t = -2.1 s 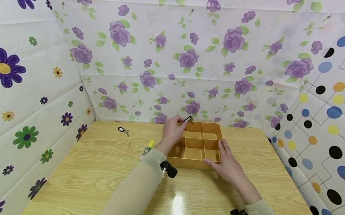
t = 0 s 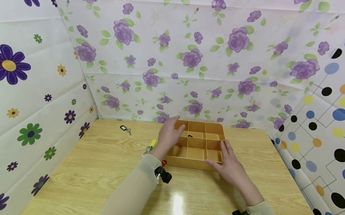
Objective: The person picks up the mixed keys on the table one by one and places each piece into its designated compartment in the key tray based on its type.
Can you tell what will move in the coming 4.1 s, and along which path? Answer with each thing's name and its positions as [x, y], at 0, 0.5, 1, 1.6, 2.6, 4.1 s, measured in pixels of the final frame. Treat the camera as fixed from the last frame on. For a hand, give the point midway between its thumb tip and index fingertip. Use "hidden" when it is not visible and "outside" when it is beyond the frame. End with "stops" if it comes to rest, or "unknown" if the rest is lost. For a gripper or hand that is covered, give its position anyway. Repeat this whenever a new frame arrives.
left hand: [180, 120] [172, 118] [164, 118] [150, 115] [136, 117] [128, 125]

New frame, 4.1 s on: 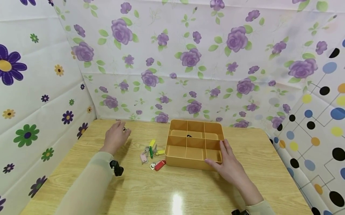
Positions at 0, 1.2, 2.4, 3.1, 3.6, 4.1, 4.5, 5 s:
key with black tag: [125, 129] [124, 128] [124, 129] [131, 132] [134, 136] [140, 138] stops
left hand: [127, 126] [127, 130] [130, 133] [136, 137] [141, 139] [140, 138] [134, 134] [131, 134]

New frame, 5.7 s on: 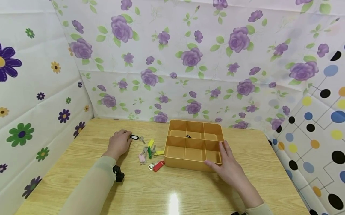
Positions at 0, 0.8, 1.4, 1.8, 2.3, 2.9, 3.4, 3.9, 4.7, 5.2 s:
key with black tag: [136, 138] [138, 139] [138, 139] [137, 138] [136, 136] [139, 131] [147, 125] [159, 123] [186, 125] [196, 124]
left hand: [131, 135] [132, 137] [132, 138] [131, 140] [131, 136] [134, 132] [141, 128] [154, 125] [179, 127] [189, 127]

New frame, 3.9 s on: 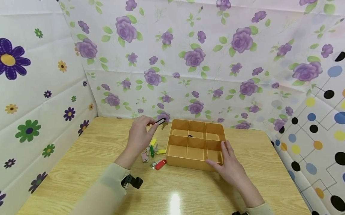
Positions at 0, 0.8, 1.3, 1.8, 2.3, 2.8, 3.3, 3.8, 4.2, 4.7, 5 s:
key with black tag: [162, 122] [188, 124] [198, 124] [201, 121] [200, 119] [198, 119] [198, 136] stops
left hand: [156, 124] [182, 127] [192, 126] [194, 123] [194, 121] [193, 120] [191, 118] [182, 118] [170, 122] [161, 129] [158, 136]

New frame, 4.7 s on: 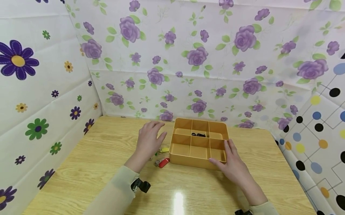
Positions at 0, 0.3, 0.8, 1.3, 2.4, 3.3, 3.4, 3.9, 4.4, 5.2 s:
key with yellow tag: [164, 150] [164, 150] [164, 150] [164, 150] [164, 150] [165, 146] [165, 146] [163, 145] [159, 147] [159, 136]
left hand: [164, 128] [161, 135] [157, 143] [157, 147] [159, 149] [159, 149] [159, 149] [158, 144] [157, 140] [156, 132]

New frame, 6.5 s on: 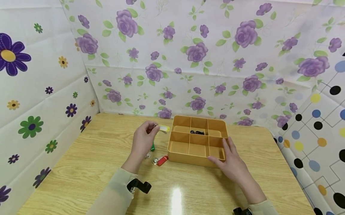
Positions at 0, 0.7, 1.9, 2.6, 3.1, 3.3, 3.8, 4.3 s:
key with yellow tag: [163, 128] [173, 124] [192, 119] [201, 119] [206, 118] [210, 118] [213, 118] [216, 120]
left hand: [158, 126] [167, 121] [185, 115] [194, 115] [200, 114] [202, 114] [207, 114] [210, 116]

